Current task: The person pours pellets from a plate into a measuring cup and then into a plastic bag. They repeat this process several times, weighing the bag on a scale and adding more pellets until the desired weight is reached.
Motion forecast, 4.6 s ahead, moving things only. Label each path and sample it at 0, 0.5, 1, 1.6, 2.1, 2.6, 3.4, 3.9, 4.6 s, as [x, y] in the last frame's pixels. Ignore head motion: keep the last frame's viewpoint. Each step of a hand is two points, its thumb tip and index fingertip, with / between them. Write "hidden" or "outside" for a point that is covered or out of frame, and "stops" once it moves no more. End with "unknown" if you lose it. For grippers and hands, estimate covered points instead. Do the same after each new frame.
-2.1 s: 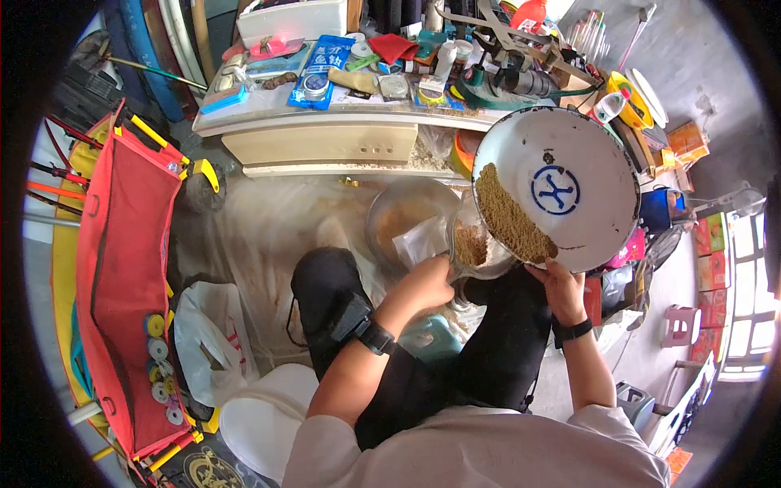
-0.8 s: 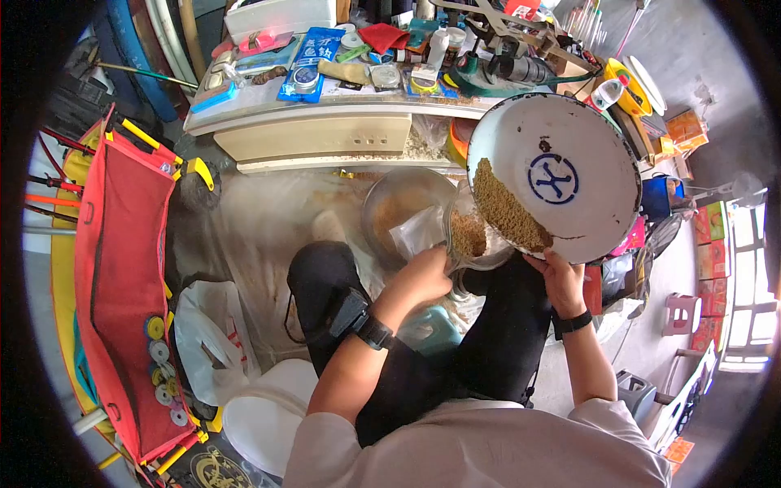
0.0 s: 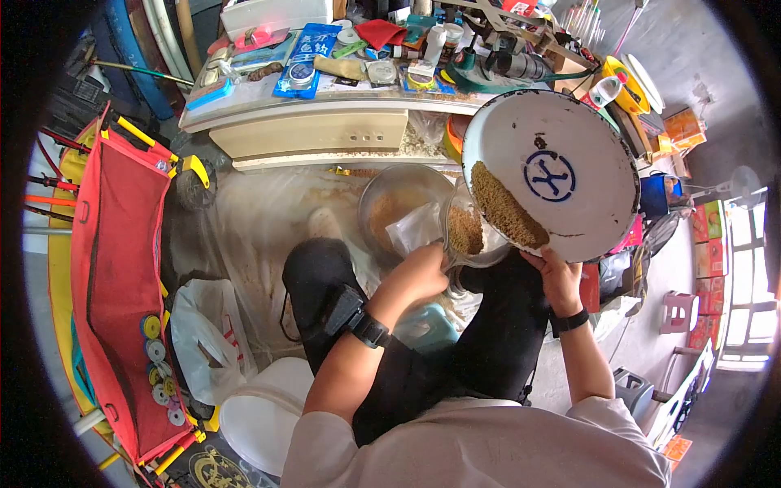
white enamel plate with blue emblem: [550, 176] [546, 177] [523, 200] [539, 154] [513, 3] [489, 2] hidden hidden hidden
clear plastic measuring cup with handle: [471, 229] [471, 230] [474, 228] [473, 235] [471, 222] [468, 221] [526, 217] [538, 136] [521, 137]
left hand: [441, 274]/[439, 261] [441, 274]/[439, 262] [439, 275]/[438, 262] [438, 275]/[437, 262] [432, 269]/[429, 258] [430, 267]/[428, 255] [491, 286]/[486, 264] [423, 238]/[435, 227] [416, 229]/[416, 229]
right hand: [546, 249]/[550, 228] [545, 248]/[549, 229] [541, 254]/[549, 238] [565, 223]/[562, 206] [561, 28]/[547, 30] [539, 18]/[527, 21] [492, 262]/[470, 263] [536, 176]/[521, 178] [531, 176]/[519, 184]

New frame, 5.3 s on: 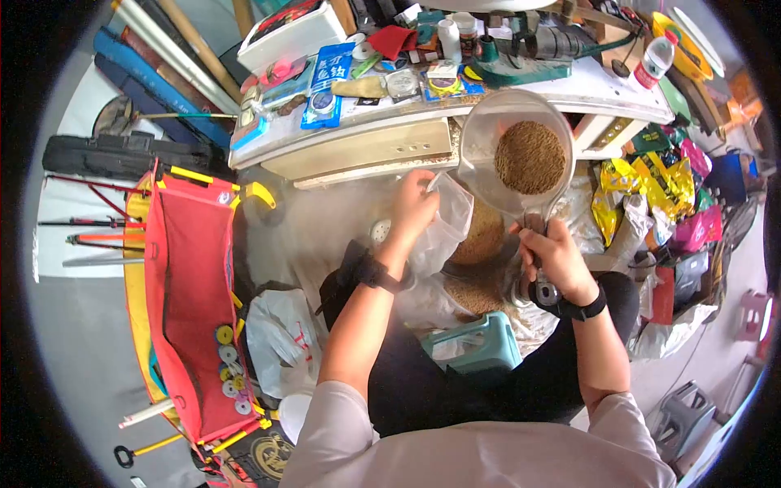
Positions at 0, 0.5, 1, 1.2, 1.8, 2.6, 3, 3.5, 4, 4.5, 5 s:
clear plastic measuring cup with handle: [519, 155] [485, 159] [478, 162] [480, 163] [485, 159] stops
translucent white bag: [442, 223] [443, 215] [444, 218] [446, 217] [454, 216] [458, 216] [461, 216] [465, 213] stops
left hand: [434, 195]/[433, 179] [432, 169]/[433, 156] [429, 171]/[432, 160] [429, 169]/[433, 161] [434, 169]/[439, 159] stops
right hand: [524, 232]/[512, 235] [498, 242]/[496, 241] [488, 246]/[503, 242] [490, 243]/[501, 235] [495, 244]/[508, 239] [493, 242]/[506, 231] stops

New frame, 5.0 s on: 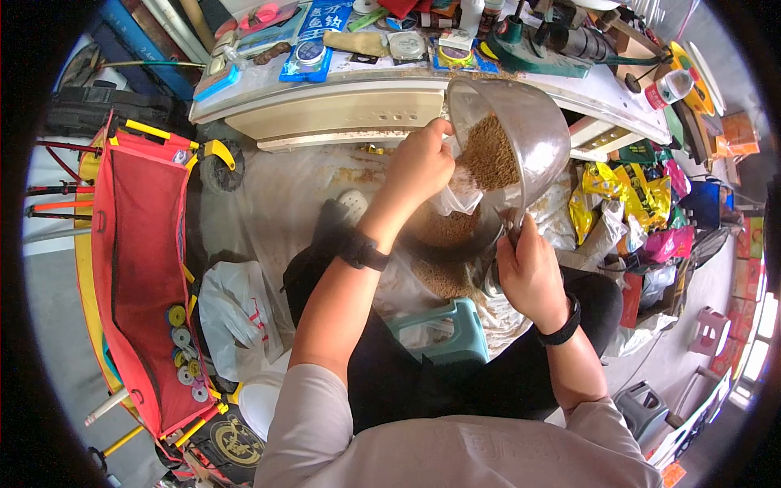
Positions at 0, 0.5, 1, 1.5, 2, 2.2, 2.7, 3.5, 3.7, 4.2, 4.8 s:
clear plastic measuring cup with handle: [509, 146] [505, 148] [497, 151] [562, 120] [530, 127] [507, 138] [530, 109] [431, 84] [441, 84] [523, 130] [528, 143]
translucent white bag: [456, 195] [456, 194] [457, 192] [464, 179] [479, 229] [490, 255] [519, 266] [473, 278] [518, 282] [598, 175] [552, 151]
left hand: [441, 145]/[447, 132] [445, 143]/[447, 133] [444, 145]/[449, 136] [446, 145]/[451, 134] [467, 198]/[481, 189] [489, 217]/[505, 210] [508, 249]/[526, 233] [469, 151]/[481, 157] [461, 151]/[470, 160] [500, 195]/[503, 206] [506, 200]/[505, 213]
right hand: [504, 241]/[517, 226] [502, 244]/[517, 222] [499, 247]/[514, 216] [524, 214]/[526, 183] [539, 205]/[570, 173] [526, 215]/[553, 179] [545, 213]/[531, 216] [499, 256]/[493, 250] [537, 254]/[527, 254] [679, 143]/[657, 119] [612, 121]/[589, 110]

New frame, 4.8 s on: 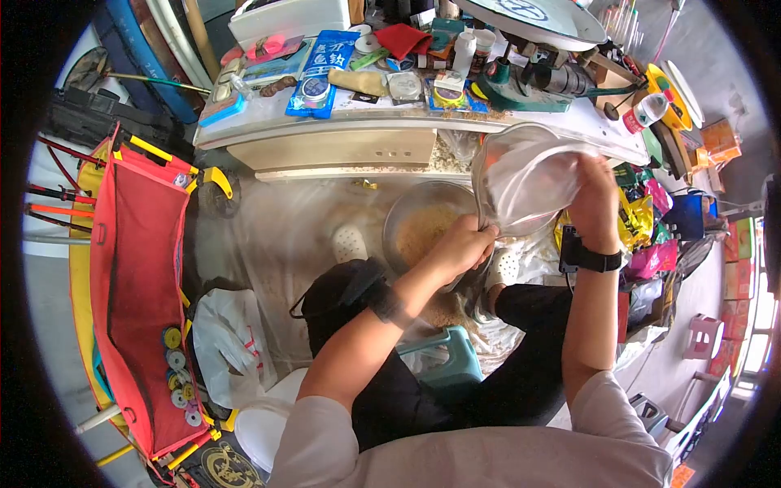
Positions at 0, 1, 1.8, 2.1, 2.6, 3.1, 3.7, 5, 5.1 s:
clear plastic measuring cup with handle: [515, 177] [515, 195] [522, 187] [524, 193] [525, 200] [524, 205] [529, 213] [529, 223] [529, 224]
translucent white bag: [537, 183] [535, 201] [631, 180] [640, 184] [588, 185] [568, 198] [574, 208] [582, 205] [582, 207]
left hand: [497, 229]/[496, 240] [483, 235]/[469, 240] [491, 233]/[485, 243] [494, 248]/[492, 239] [487, 241]/[489, 214] [483, 251]/[491, 218] [489, 256]/[497, 229] [491, 263]/[497, 241] [490, 263]/[496, 241]
right hand: [589, 153]/[568, 145] [519, 232]/[521, 193] [590, 183]/[596, 159] [612, 196]/[621, 174] [614, 182]/[628, 168] [605, 179]/[618, 169] [607, 179]/[612, 168] [609, 181]/[620, 178] [610, 181]/[621, 177]

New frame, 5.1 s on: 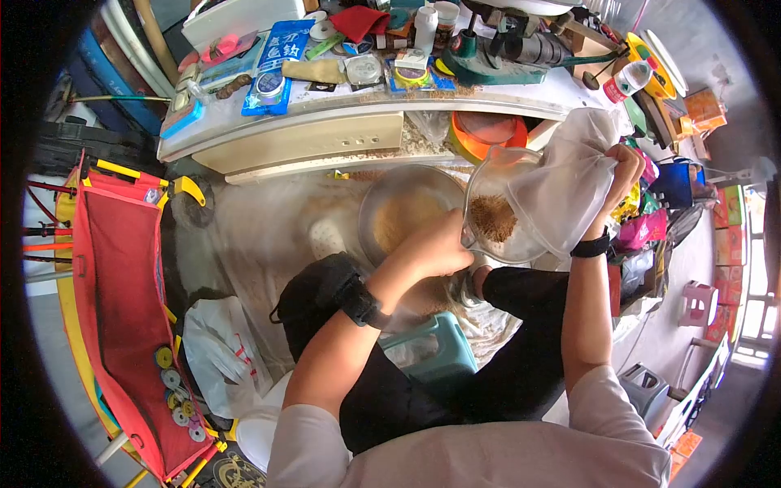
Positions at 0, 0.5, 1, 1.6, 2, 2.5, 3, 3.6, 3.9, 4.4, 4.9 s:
clear plastic measuring cup with handle: [506, 207] [505, 203] [507, 202] [502, 201] [501, 203] [498, 206] [493, 205] [492, 204] [490, 205] [492, 207] [470, 196]
translucent white bag: [565, 185] [553, 184] [537, 186] [545, 185] [543, 179] [538, 185] [539, 184] [534, 183] [524, 202] [513, 197] [530, 208]
left hand: [467, 253]/[471, 228] [464, 251]/[467, 227] [463, 249]/[465, 227] [462, 249]/[463, 228] [458, 250]/[461, 227] [452, 251]/[456, 230] [449, 250]/[452, 231] [449, 250]/[452, 230] [451, 246]/[453, 221] [445, 249]/[445, 230] [425, 243]/[429, 226]
right hand: [595, 156]/[607, 151] [587, 159]/[599, 144] [577, 169]/[582, 139] [587, 173]/[591, 173] [591, 178]/[594, 172] [584, 175]/[589, 173] [582, 174]/[586, 174] [574, 172]/[575, 167] [569, 163]/[569, 157] [565, 171]/[565, 156] [553, 187]/[548, 172]

